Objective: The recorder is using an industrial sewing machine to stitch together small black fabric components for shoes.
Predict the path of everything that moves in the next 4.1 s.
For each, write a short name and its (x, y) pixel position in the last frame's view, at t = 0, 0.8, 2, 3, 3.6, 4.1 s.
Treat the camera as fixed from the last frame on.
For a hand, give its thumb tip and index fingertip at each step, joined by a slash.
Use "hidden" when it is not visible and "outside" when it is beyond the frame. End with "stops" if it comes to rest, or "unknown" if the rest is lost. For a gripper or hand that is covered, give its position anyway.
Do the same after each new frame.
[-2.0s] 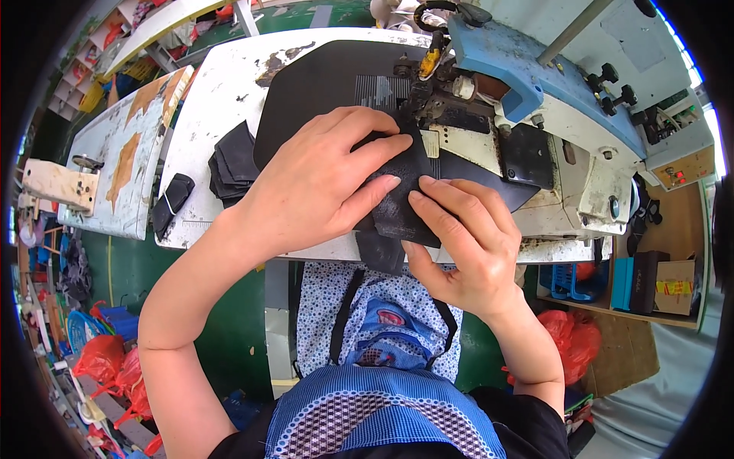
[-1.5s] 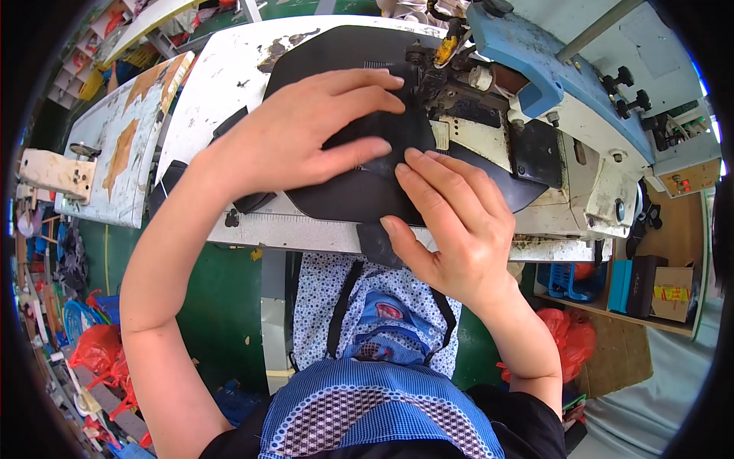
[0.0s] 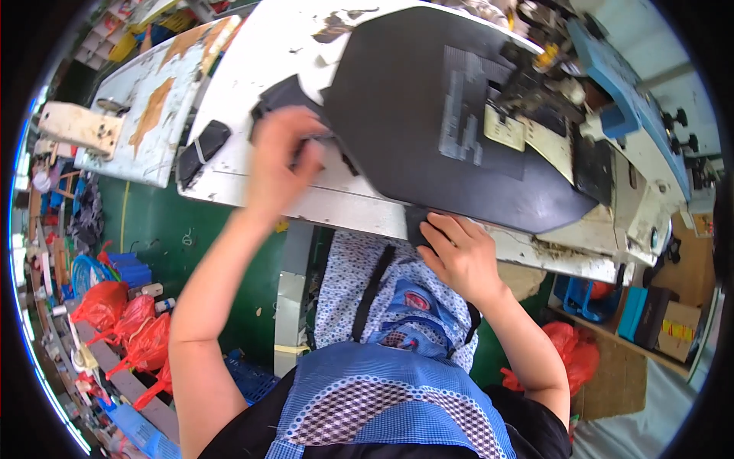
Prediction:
black fabric piece: (417, 224) (434, 236) (504, 169) (494, 113) (500, 80) (394, 30)
left hand: (314, 153)/(312, 124) (423, 262)/(429, 248) (462, 164)/(481, 138) (448, 119)/(473, 100) (450, 99)/(464, 85) (373, 36)/(378, 25)
right hand: (426, 249)/(424, 231) (449, 216)/(442, 215) (490, 221)/(493, 192) (445, 218)/(470, 162) (429, 208)/(465, 140) (464, 235)/(474, 216)

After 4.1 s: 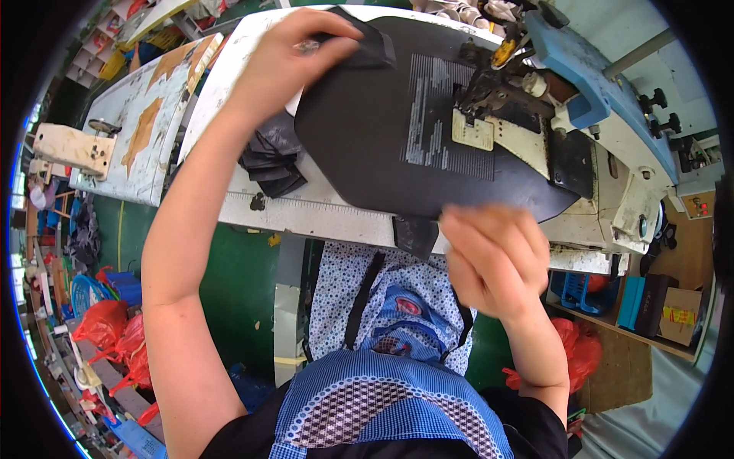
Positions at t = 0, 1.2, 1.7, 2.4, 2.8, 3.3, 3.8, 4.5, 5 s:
black fabric piece: (360, 41) (277, 116) stops
black fabric piece: (415, 235) (409, 236) (411, 232) (394, 234) (412, 250) (435, 270) (444, 220) (459, 174) (458, 170)
left hand: (346, 47)/(351, 36) (400, 222)/(398, 214) (400, 259)/(401, 242) (404, 256)/(407, 240) (403, 266)/(397, 261) (415, 291)/(395, 298) (357, 259)/(355, 253) (442, 170)/(460, 132) (433, 165)/(459, 130)
right hand: (443, 238)/(448, 218) (413, 251)/(418, 232) (422, 237)/(422, 225) (412, 250)/(411, 237) (418, 267)/(415, 250) (519, 271)/(518, 283) (464, 260)/(464, 233) (471, 221)/(468, 187) (465, 235)/(458, 192)

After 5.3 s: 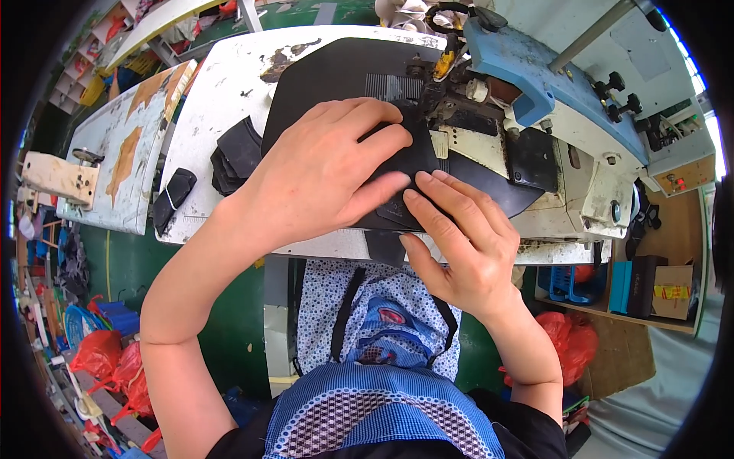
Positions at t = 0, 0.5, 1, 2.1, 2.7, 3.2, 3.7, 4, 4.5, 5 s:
black fabric piece: (411, 163) (398, 129) (397, 97) (241, 150) (241, 150) (241, 150) (241, 150) (241, 150) hidden hidden
black fabric piece: (385, 247) (385, 247) hidden (391, 250) (413, 176) (410, 177) (411, 180) (411, 157) (396, 119) (375, 83)
left hand: (386, 175)/(402, 138) (378, 148)/(393, 111) (377, 128)/(388, 110) (222, 132)/(221, 113) (401, 195)/(405, 145) (390, 186)/(406, 143) (390, 177)/(408, 140) (387, 173)/(402, 134) (363, 132)/(387, 101) (359, 102)/(356, 72)
right hand: (416, 234)/(413, 197) (390, 230)/(402, 178) (372, 220)/(394, 157) (430, 292)/(413, 276) (436, 225)/(431, 188) (433, 235)/(421, 195) (425, 242)/(417, 201) (410, 238)/(418, 194) (372, 223)/(389, 167) (377, 216)/(392, 157)

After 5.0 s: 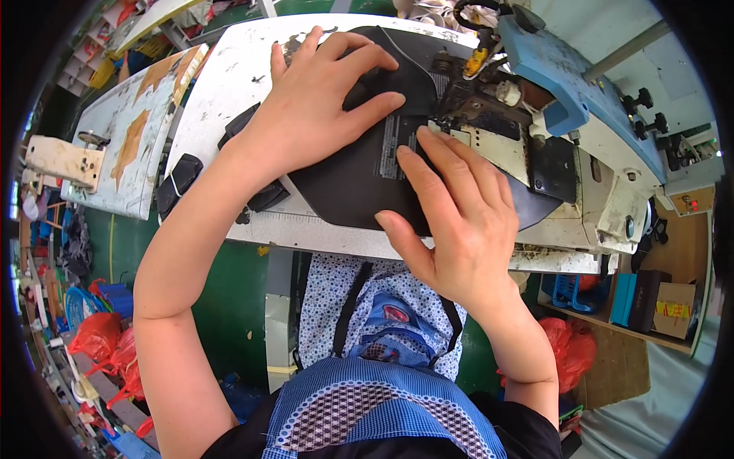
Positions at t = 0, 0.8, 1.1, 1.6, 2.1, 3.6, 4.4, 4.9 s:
stack of black fabric pieces: (258, 189) (260, 158) (241, 233) (350, 340) (347, 317) (273, 298) (206, 179) (194, 176)
bundle of black fabric pieces: hidden (303, 141) (303, 141) (303, 141) (303, 141) (303, 141) (316, 140) (288, 228)
white rubber band: hidden hidden hidden hidden (444, 254) (268, 255) (200, 186) (193, 176)
white rubber band: hidden hidden (302, 146) (302, 146) (302, 146) (302, 146) (319, 145) (305, 231)
left hand: (378, 93)/(376, 61) (220, 212)/(236, 230) (244, 253)/(265, 237) (359, 353)/(364, 309) (373, 355)/(373, 318) (266, 334)/(276, 316) (208, 196)/(194, 175) (285, 235)/(301, 207)
right hand: (391, 214)/(411, 153) (266, 132)/(273, 103) (251, 230)/(238, 197) (340, 329)/(332, 301) (360, 327)/(364, 282) (288, 278)/(279, 281) (332, 150)/(345, 113) (310, 235)/(298, 195)

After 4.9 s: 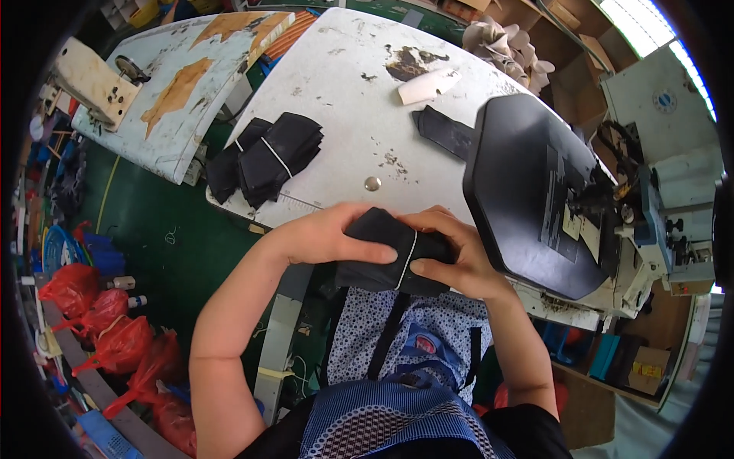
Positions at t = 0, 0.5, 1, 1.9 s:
bundle of black fabric pieces: (396, 255) (422, 258) (458, 282) (512, 298)
white rubber band: (407, 260) (496, 311) hidden hidden
left hand: (392, 262)/(396, 232) (414, 255)/(417, 247) (445, 302)/(443, 272) (473, 370)/(497, 363)
right hand: (411, 265)/(404, 222) (498, 299)/(491, 303) (459, 304)/(472, 286) (550, 318)/(566, 296)

